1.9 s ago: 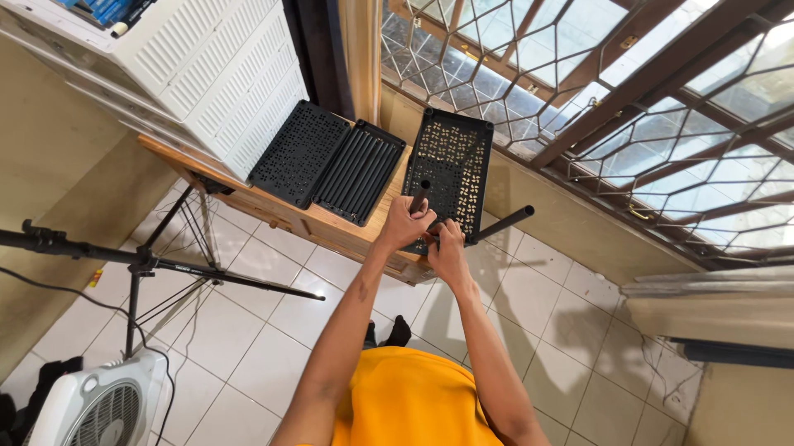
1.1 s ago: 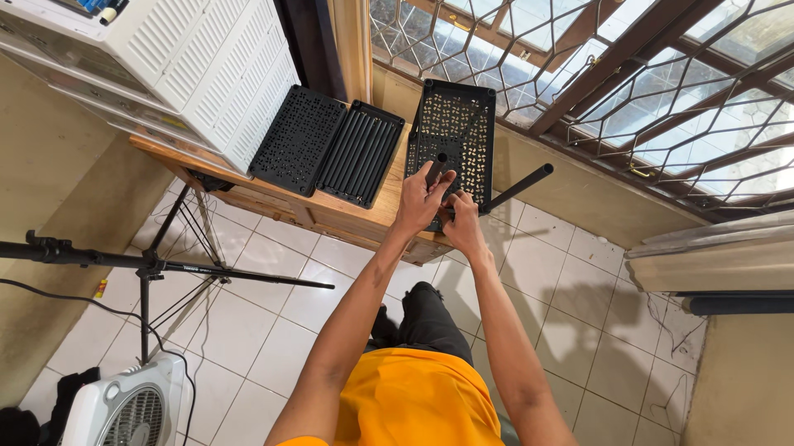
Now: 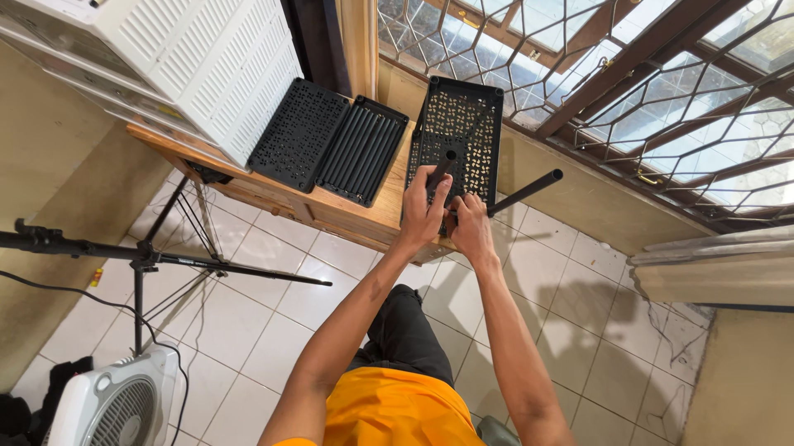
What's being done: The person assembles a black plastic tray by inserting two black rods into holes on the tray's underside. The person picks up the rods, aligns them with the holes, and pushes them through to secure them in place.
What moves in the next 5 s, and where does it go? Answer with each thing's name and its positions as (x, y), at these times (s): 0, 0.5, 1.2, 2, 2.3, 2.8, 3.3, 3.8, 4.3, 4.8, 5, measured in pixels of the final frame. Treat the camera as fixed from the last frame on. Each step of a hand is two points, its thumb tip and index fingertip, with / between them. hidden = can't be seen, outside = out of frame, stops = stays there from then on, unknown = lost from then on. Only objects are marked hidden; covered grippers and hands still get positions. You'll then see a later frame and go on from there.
left hand: (448, 178)/(444, 175) (449, 170)/(447, 179) (454, 173)/(436, 190) (451, 180)/(441, 195) (451, 183)/(430, 198) (452, 188)/(439, 194) (452, 178)/(441, 191) (451, 179)/(436, 194) (452, 182)/(437, 195) (449, 179)/(441, 193) (449, 185)/(444, 193)

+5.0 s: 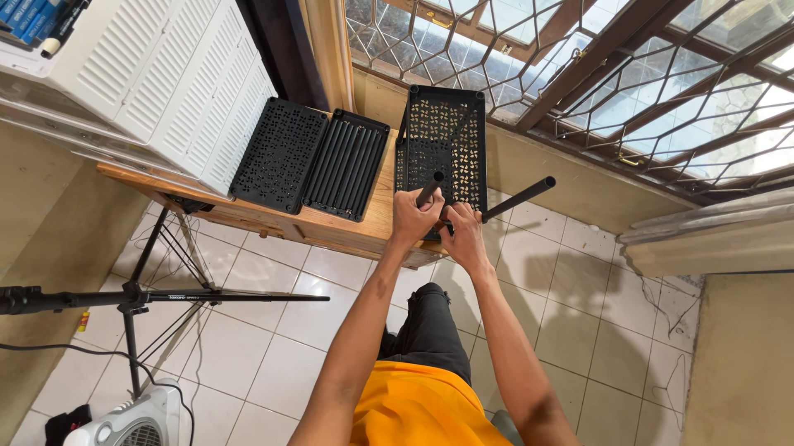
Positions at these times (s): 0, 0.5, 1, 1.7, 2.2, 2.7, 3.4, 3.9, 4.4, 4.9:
black perforated tray rack: (444, 152) (444, 157) (450, 161) (465, 166) (466, 175) stops
black rod: (428, 191) (427, 188) (423, 187) (412, 185) (409, 184) (420, 186) (428, 194) stops
black rod: (520, 197) (520, 197) (520, 197) (519, 211) (518, 216) (524, 218) stops
left hand: (439, 195)/(435, 204) (439, 197)/(419, 214) (435, 197)/(417, 214) (433, 199)/(414, 214) (430, 200)/(413, 214) (436, 203)/(424, 217) (441, 206)/(420, 218) (445, 210)/(437, 208) (446, 197)/(429, 217) (445, 200)/(423, 217)
right hand: (438, 224)/(443, 220) (436, 223)/(443, 220) (493, 217)/(513, 227) (495, 227)/(496, 217) (498, 231)/(494, 223) (493, 223)/(495, 217) (497, 209)/(493, 229) (498, 209)/(494, 232) (503, 212)/(493, 224) (500, 219)/(496, 228)

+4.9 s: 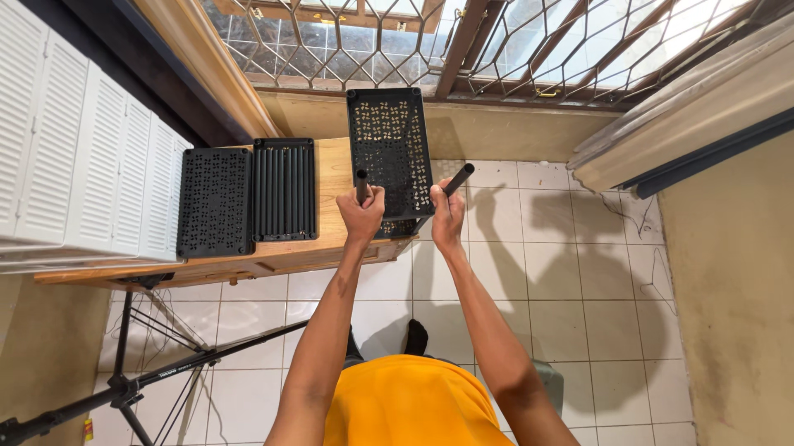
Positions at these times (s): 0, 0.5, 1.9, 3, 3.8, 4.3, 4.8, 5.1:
left hand: (379, 187)/(364, 210) (379, 193)/(367, 212) (384, 193)/(378, 196) (379, 197)/(366, 217) (384, 194)/(371, 213) (383, 191)/(368, 209) (381, 201)/(371, 204) (369, 210)/(361, 189)
right hand: (436, 187)/(435, 196) (432, 181)/(429, 201) (435, 186)/(434, 194) (428, 189)/(441, 208) (441, 174)/(437, 200) (433, 185)/(442, 201) (425, 191)/(433, 185) (435, 212)/(454, 186)

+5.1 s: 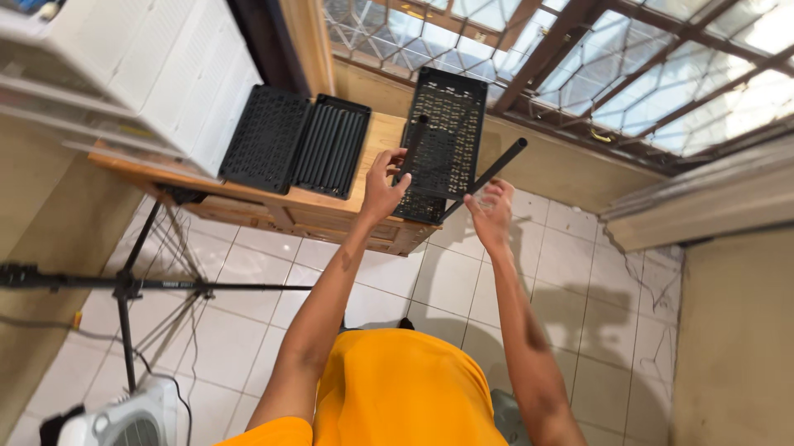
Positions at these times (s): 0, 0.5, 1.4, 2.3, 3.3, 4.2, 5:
black perforated tray rack: (444, 140) (444, 140) (444, 140) (450, 139) (448, 138) (433, 157) (424, 146)
black rod: (411, 149) (411, 149) (411, 149) (474, 142) (554, 92) (532, 69) (492, 39)
black rod: (496, 167) (496, 167) (496, 167) (541, 125) (549, 30) (432, 42) (413, 26)
left hand: (408, 175)/(407, 152) (378, 207)/(382, 207) (366, 162)/(367, 157) (430, 150)/(429, 162) (468, 171)/(462, 175) (391, 130)/(396, 140) (392, 119)/(393, 123)
right hand: (467, 198)/(491, 180) (441, 226)/(448, 218) (378, 178)/(398, 174) (427, 176)/(453, 171) (495, 152)/(489, 149) (491, 115)/(473, 109) (460, 158)/(465, 133)

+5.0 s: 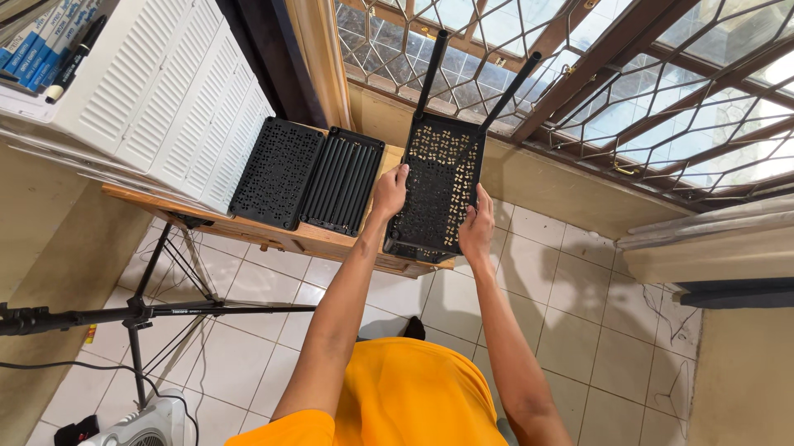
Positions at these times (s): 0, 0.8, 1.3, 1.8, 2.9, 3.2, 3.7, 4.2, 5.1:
left hand: (406, 166)/(406, 168) (429, 190)/(427, 176) (421, 201)/(431, 190) (421, 210)/(420, 195) (414, 203)/(417, 192) (364, 196)/(368, 186) (296, 210)/(296, 202) (294, 214)/(294, 204) (303, 209)/(305, 200)
right hand: (473, 208)/(480, 184) (441, 202)/(452, 182) (446, 201)/(451, 184) (435, 213)/(456, 190) (421, 213)/(449, 182) (410, 207)/(436, 180) (310, 176)/(312, 159) (323, 207)/(322, 191) (314, 205)/(318, 198)

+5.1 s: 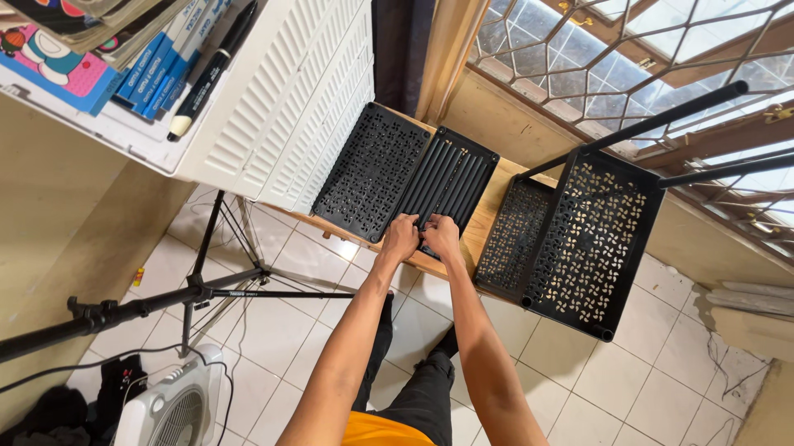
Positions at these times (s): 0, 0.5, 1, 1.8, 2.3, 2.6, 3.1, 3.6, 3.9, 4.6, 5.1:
black perforated tray rack: (583, 244) (583, 244) (583, 244) (583, 244) (583, 244) (589, 240) (588, 245) (591, 242) (590, 244) (598, 240) (599, 240)
black rod: hidden (440, 181) (445, 182) (624, 254) (720, 297) (736, 305) (706, 310) (714, 317) (723, 312) (703, 314) (697, 315)
left hand: (416, 227)/(417, 215) (424, 231)/(416, 211) (426, 225)/(427, 214) (559, 295)/(558, 282) (621, 318)/(634, 294) (599, 312)/(612, 284) (631, 335)/(633, 321) (630, 339)/(630, 324) (623, 335)/(629, 326) (626, 346)/(627, 328) (620, 345)/(625, 327)
right hand: (429, 225)/(430, 215) (422, 223)/(429, 214) (424, 219)/(427, 220) (569, 270)/(561, 263) (668, 303)/(655, 297) (695, 312)/(682, 296) (678, 314)/(665, 303) (681, 321)/(663, 314) (686, 317)/(666, 312) (668, 321)/(650, 319) (662, 320)/(644, 317)

